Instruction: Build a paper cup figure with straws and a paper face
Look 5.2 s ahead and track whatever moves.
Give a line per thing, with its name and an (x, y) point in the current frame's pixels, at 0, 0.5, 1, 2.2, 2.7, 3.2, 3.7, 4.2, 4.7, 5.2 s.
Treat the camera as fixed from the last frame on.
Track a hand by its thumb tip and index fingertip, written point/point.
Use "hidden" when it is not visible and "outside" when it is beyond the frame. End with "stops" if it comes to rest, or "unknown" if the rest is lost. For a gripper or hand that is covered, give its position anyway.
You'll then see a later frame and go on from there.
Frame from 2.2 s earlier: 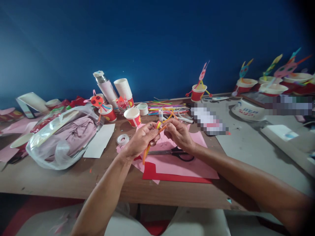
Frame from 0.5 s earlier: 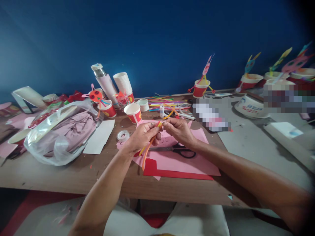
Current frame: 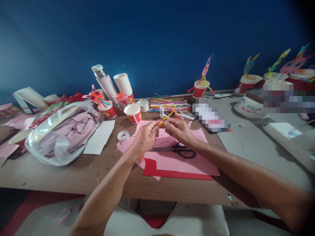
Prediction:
bunch of yellow, orange and pink straws: (153, 133) (150, 129) (155, 125) hidden (154, 131) (147, 136) (147, 131) (153, 128) (152, 132) (153, 131)
left hand: (160, 126)/(160, 131) (155, 124)/(156, 129) (158, 125)/(159, 126) (160, 129)/(163, 117) (160, 125)/(162, 122) (158, 123)/(157, 124) (156, 121)/(156, 122) (161, 127)/(163, 124) (160, 131)/(164, 131) (160, 130)/(163, 131)
right hand: (165, 123)/(166, 131) (162, 127)/(159, 128) (162, 126)/(160, 130) (165, 120)/(168, 129) (163, 123)/(165, 131) (162, 125)/(163, 130) (163, 126)/(162, 131) (163, 126)/(161, 131) (163, 126)/(163, 132) (163, 122)/(165, 132)

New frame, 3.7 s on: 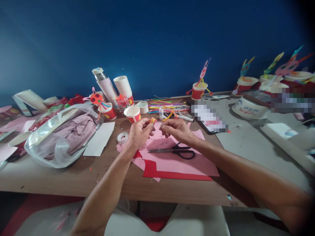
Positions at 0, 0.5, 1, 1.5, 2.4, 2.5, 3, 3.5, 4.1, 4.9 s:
bunch of yellow, orange and pink straws: (147, 132) (153, 130) (152, 133) (152, 133) (156, 135) (157, 136) (156, 140) (157, 138) (157, 138) (154, 131)
left hand: (156, 122)/(156, 124) (160, 128)/(162, 126) (159, 132)/(163, 132) (160, 131)/(162, 132) (163, 136)/(163, 138) (165, 137)/(166, 138) (170, 139)/(168, 139) (171, 137)/(165, 127) (169, 138)/(170, 134) (162, 127)/(161, 128)
right hand: (163, 128)/(162, 132) (163, 127)/(161, 132) (163, 127)/(163, 134) (163, 124)/(164, 134) (162, 132)/(162, 131) (163, 130)/(164, 131) (165, 130)/(163, 128) (165, 130)/(163, 127) (166, 134)/(164, 134) (163, 122)/(162, 128)

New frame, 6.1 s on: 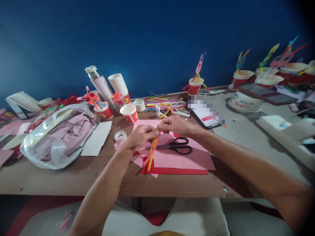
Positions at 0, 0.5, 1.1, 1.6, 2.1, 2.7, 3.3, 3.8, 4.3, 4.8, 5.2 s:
bunch of yellow, orange and pink straws: (153, 149) (151, 141) (148, 132) (149, 139) (145, 135) (143, 134) (142, 133) (140, 132) (139, 131) (140, 131) (139, 128)
left hand: (162, 134)/(158, 136) (157, 131)/(154, 134) (150, 124)/(148, 127) (153, 126)/(150, 128) (147, 123)/(145, 124) (147, 123)/(144, 125) (146, 122)/(143, 124) (143, 121)/(140, 124) (140, 119)/(138, 120) (142, 119)/(140, 122) (139, 118)/(138, 120)
right hand: (158, 128)/(162, 133) (159, 119)/(158, 128) (150, 136)/(155, 138) (156, 135)/(154, 137) (152, 138)/(152, 138) (151, 140)/(152, 140) (152, 141)/(152, 142) (149, 146)/(154, 148) (149, 144)/(153, 145) (149, 146)/(153, 149) (154, 133)/(153, 143)

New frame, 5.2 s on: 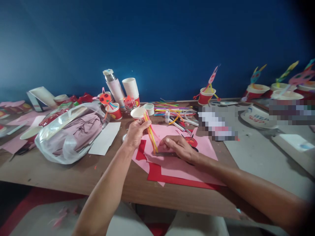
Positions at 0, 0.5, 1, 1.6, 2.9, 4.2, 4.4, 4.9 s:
bunch of yellow, orange and pink straws: (151, 132) (160, 137) (164, 133) (164, 133) (173, 134) (166, 149) (164, 150) (165, 144)
left hand: (152, 122)/(150, 124) (163, 128)/(161, 130) (166, 131)/(166, 133) (166, 132)/(166, 133) (171, 144)/(171, 146) (162, 127)/(161, 135) (162, 129)/(160, 134) (159, 125)/(159, 131)
right hand: (166, 139)/(163, 149) (161, 141)/(161, 146) (164, 136)/(165, 142) (167, 132)/(167, 140) (172, 125)/(174, 132) (162, 139)/(164, 145) (161, 139)/(163, 146) (161, 135)/(160, 141)

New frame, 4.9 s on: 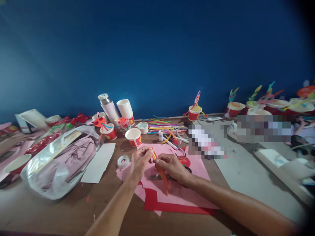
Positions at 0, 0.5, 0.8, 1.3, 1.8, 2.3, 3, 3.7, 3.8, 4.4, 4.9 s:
bunch of yellow, orange and pink straws: (160, 170) (161, 169) (160, 170) (162, 161) (166, 159) (163, 167) (160, 168) (149, 171) (141, 161) (155, 161) (153, 173)
roll of clear tape: (123, 161) (123, 161) (123, 161) (123, 161) (123, 161) (126, 166) (123, 167) stops
left hand: (153, 150)/(153, 155) (154, 149)/(153, 157) (153, 150)/(152, 156) (120, 148)/(122, 144) (126, 163)/(122, 157) (130, 171)/(127, 157) (129, 170)/(123, 157) (135, 174)/(135, 177) (125, 171)/(125, 173) (152, 182)/(151, 181) (157, 190)/(157, 195)
right hand: (156, 160)/(155, 166) (155, 160)/(156, 167) (155, 160)/(155, 166) (159, 153)/(159, 160) (163, 150)/(161, 155) (158, 158)/(158, 163) (155, 163)/(157, 170) (157, 171)/(151, 163) (165, 157)/(160, 151) (154, 166)/(156, 169) (153, 176)/(157, 181)

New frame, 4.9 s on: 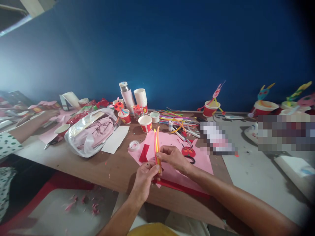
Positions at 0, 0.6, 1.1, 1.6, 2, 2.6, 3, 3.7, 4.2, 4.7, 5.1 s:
bunch of yellow, orange and pink straws: (157, 152) (155, 158) (154, 159) (155, 157) (154, 161) (154, 160) (156, 156) (154, 155) (152, 157) (155, 153) (157, 152)
left hand: (159, 165)/(159, 170) (151, 155)/(151, 153) (148, 152)/(148, 156) (147, 153)/(146, 150) (149, 161)/(146, 160) (149, 160)/(147, 161) (147, 159)/(149, 160) (148, 158)/(151, 157) (149, 160)/(155, 161) (151, 157)/(154, 157) (152, 153)/(152, 150)
right hand: (157, 154)/(160, 159) (154, 163)/(158, 169) (153, 166)/(158, 170) (154, 163)/(157, 169) (153, 167)/(158, 172) (153, 167)/(157, 172) (154, 163)/(157, 167) (155, 163)/(160, 168) (155, 165)/(159, 170) (155, 161)/(159, 166) (156, 159)/(159, 164)

